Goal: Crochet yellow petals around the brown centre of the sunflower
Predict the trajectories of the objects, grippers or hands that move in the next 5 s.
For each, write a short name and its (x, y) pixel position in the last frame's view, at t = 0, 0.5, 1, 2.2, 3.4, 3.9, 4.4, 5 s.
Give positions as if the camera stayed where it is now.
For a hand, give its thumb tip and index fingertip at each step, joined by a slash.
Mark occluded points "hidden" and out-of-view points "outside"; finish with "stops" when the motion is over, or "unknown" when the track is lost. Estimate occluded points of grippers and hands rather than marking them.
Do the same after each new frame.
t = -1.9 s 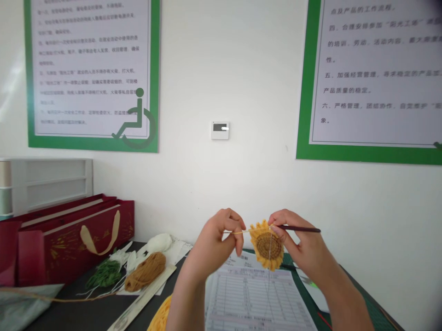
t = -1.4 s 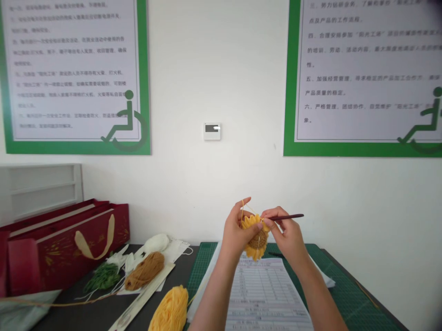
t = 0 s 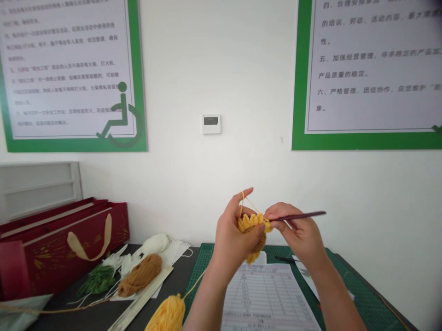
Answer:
crocheted sunflower: (254, 236) (264, 253) (256, 254) (246, 254) (260, 266) (260, 246) (263, 260) (261, 269)
dark-handled crochet hook: (294, 217) (314, 247) (310, 243) (349, 239) (304, 221) (332, 228) (309, 221) (304, 220)
left hand: (266, 227)/(252, 192) (272, 223)/(245, 195) (271, 238)/(233, 178) (265, 231)/(234, 183) (252, 230)/(250, 186) (239, 227)/(236, 281) (257, 224)/(244, 181) (280, 242)/(238, 183)
right hand: (270, 221)/(269, 224) (275, 226)/(280, 232) (271, 235)/(274, 238) (296, 228)/(292, 230) (279, 225)/(275, 227) (295, 220)/(295, 220) (299, 220)/(295, 224) (297, 223)/(291, 227)

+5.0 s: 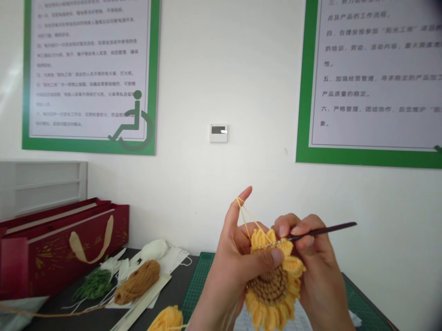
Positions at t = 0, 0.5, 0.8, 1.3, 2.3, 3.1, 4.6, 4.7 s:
crocheted sunflower: (270, 279) (265, 288) (264, 281) (273, 292) (274, 308) (265, 281) (271, 288) (271, 289)
dark-handled crochet hook: (312, 233) (307, 232) (317, 242) (349, 281) (332, 243) (320, 241) (316, 245) (316, 244)
left hand: (290, 252)/(246, 192) (292, 274)/(263, 199) (289, 260)/(256, 196) (302, 274)/(263, 201) (301, 305)/(266, 196) (292, 260)/(253, 191) (296, 266)/(264, 199) (294, 266)/(265, 199)
right hand: (305, 235)/(299, 239) (306, 225)/(300, 240) (297, 240)/(298, 246) (306, 260)/(310, 258) (332, 247)/(323, 253) (289, 241)/(291, 242) stops

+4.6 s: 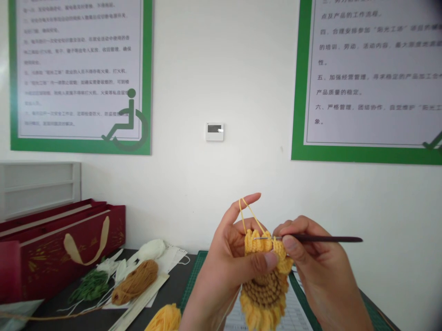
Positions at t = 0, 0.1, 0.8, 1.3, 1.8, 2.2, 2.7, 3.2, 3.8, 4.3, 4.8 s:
crocheted sunflower: (264, 282) (264, 283) (265, 283) (259, 283) (254, 283) (259, 279) (258, 269) (255, 271) (255, 275) (261, 266) (271, 268)
dark-handled crochet hook: (308, 239) (307, 238) (303, 236) (307, 225) (332, 238) (305, 299) (308, 282) (291, 285) (297, 232) (301, 242) (321, 243)
left hand: (287, 260)/(258, 196) (286, 260)/(260, 197) (284, 260)/(258, 197) (276, 266)/(265, 213) (273, 260)/(263, 216) (274, 251)/(256, 209) (276, 247)/(245, 190) (270, 241)/(237, 194) (271, 251)/(249, 201) (270, 246)/(258, 200) (258, 227)/(263, 217)
right hand: (281, 236)/(284, 238) (281, 235)/(284, 237) (285, 234)/(283, 239) (301, 231)/(289, 235) (300, 245)/(291, 248) (280, 257)/(270, 263) (277, 248)/(271, 252) (271, 248)/(269, 254) (286, 226)/(284, 241) (271, 237)/(268, 238) (290, 231)/(290, 234)

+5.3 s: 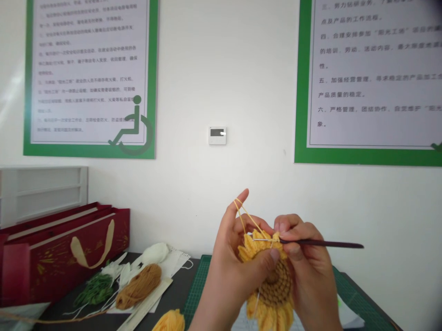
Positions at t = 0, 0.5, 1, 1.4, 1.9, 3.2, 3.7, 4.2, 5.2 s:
crocheted sunflower: (271, 280) (269, 298) (263, 296) (265, 301) (267, 303) (260, 293) (261, 294) (261, 292) (273, 291)
dark-handled crochet hook: (309, 243) (317, 233) (292, 232) (298, 233) (325, 235) (285, 235) (300, 233) (303, 240) (344, 278)
left hand: (285, 248)/(248, 193) (296, 272)/(268, 203) (287, 267)/(271, 209) (290, 277)/(264, 200) (291, 283)/(268, 202) (278, 264)/(286, 231) (279, 264)/(261, 203) (285, 268)/(253, 194) (302, 269)/(269, 207)
right hand: (290, 242)/(287, 243) (315, 234)/(304, 243) (287, 221)/(286, 242) (294, 226)/(288, 242) (315, 239)/(304, 247) (280, 227)/(283, 248) (288, 225)/(292, 253) (288, 227)/(299, 257) (297, 256)/(301, 258)

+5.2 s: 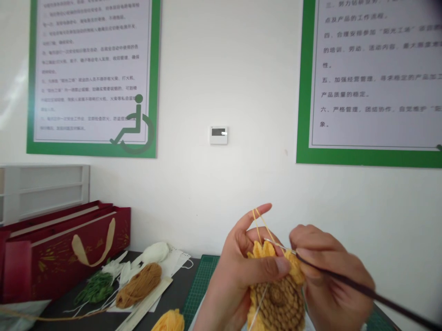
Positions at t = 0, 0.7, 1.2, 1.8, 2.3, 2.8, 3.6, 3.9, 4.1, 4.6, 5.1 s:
crocheted sunflower: (275, 293) (270, 289) (277, 285) (275, 288) (272, 286) (273, 280) (272, 293) (267, 293) (265, 290) (266, 285) (270, 280)
dark-handled crochet hook: (349, 282) (310, 235) (311, 231) (303, 229) (310, 236) (309, 234) (316, 233) (324, 232) (340, 240) (364, 287) (307, 290)
left hand: (305, 272)/(271, 207) (290, 261)/(255, 194) (286, 258)/(263, 198) (290, 262)/(264, 201) (287, 258)/(261, 200) (281, 258)/(260, 198) (284, 272)/(273, 214) (280, 271)/(274, 219) (278, 267)/(272, 219) (279, 261)/(267, 216) (280, 254)/(261, 209)
right hand: (300, 258)/(304, 261) (290, 233)/(290, 246) (288, 231)/(289, 234) (286, 232)/(283, 236) (285, 229)/(284, 238) (285, 232)/(283, 233) (310, 240)/(297, 243) (315, 243)/(302, 246) (313, 251)/(303, 252) (299, 266)/(292, 267) (290, 257)/(283, 267)

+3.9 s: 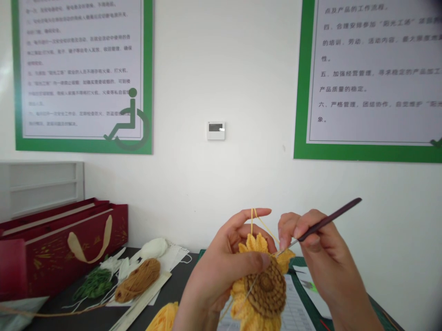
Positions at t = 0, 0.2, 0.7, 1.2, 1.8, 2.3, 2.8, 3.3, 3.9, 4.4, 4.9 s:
crocheted sunflower: (262, 285) (261, 282) (261, 278) (265, 273) (261, 275) (262, 280) (272, 269) (271, 273) (269, 272) (266, 283) (263, 298)
dark-handled crochet hook: (319, 225) (335, 232) (356, 277) (302, 281) (349, 242) (301, 238) (331, 250) (309, 241) (310, 245) (307, 238) (300, 233)
left hand: (276, 264)/(270, 213) (273, 260)/(268, 214) (275, 254)/(263, 211) (275, 248)/(257, 204) (274, 252)/(256, 201) (275, 257)/(262, 206) (272, 252)/(252, 244) (283, 244)/(245, 191) (280, 237)/(245, 193) (284, 253)/(252, 192) (283, 296)/(268, 200)
right hand: (310, 236)/(297, 239) (308, 243)/(298, 245) (294, 258)/(287, 260) (286, 250)/(278, 260) (302, 235)/(295, 239) (289, 244)/(283, 241) (291, 235)/(294, 236) (285, 234)/(285, 236) (283, 236)/(286, 241) (296, 240)/(292, 243) (303, 228)/(292, 239)

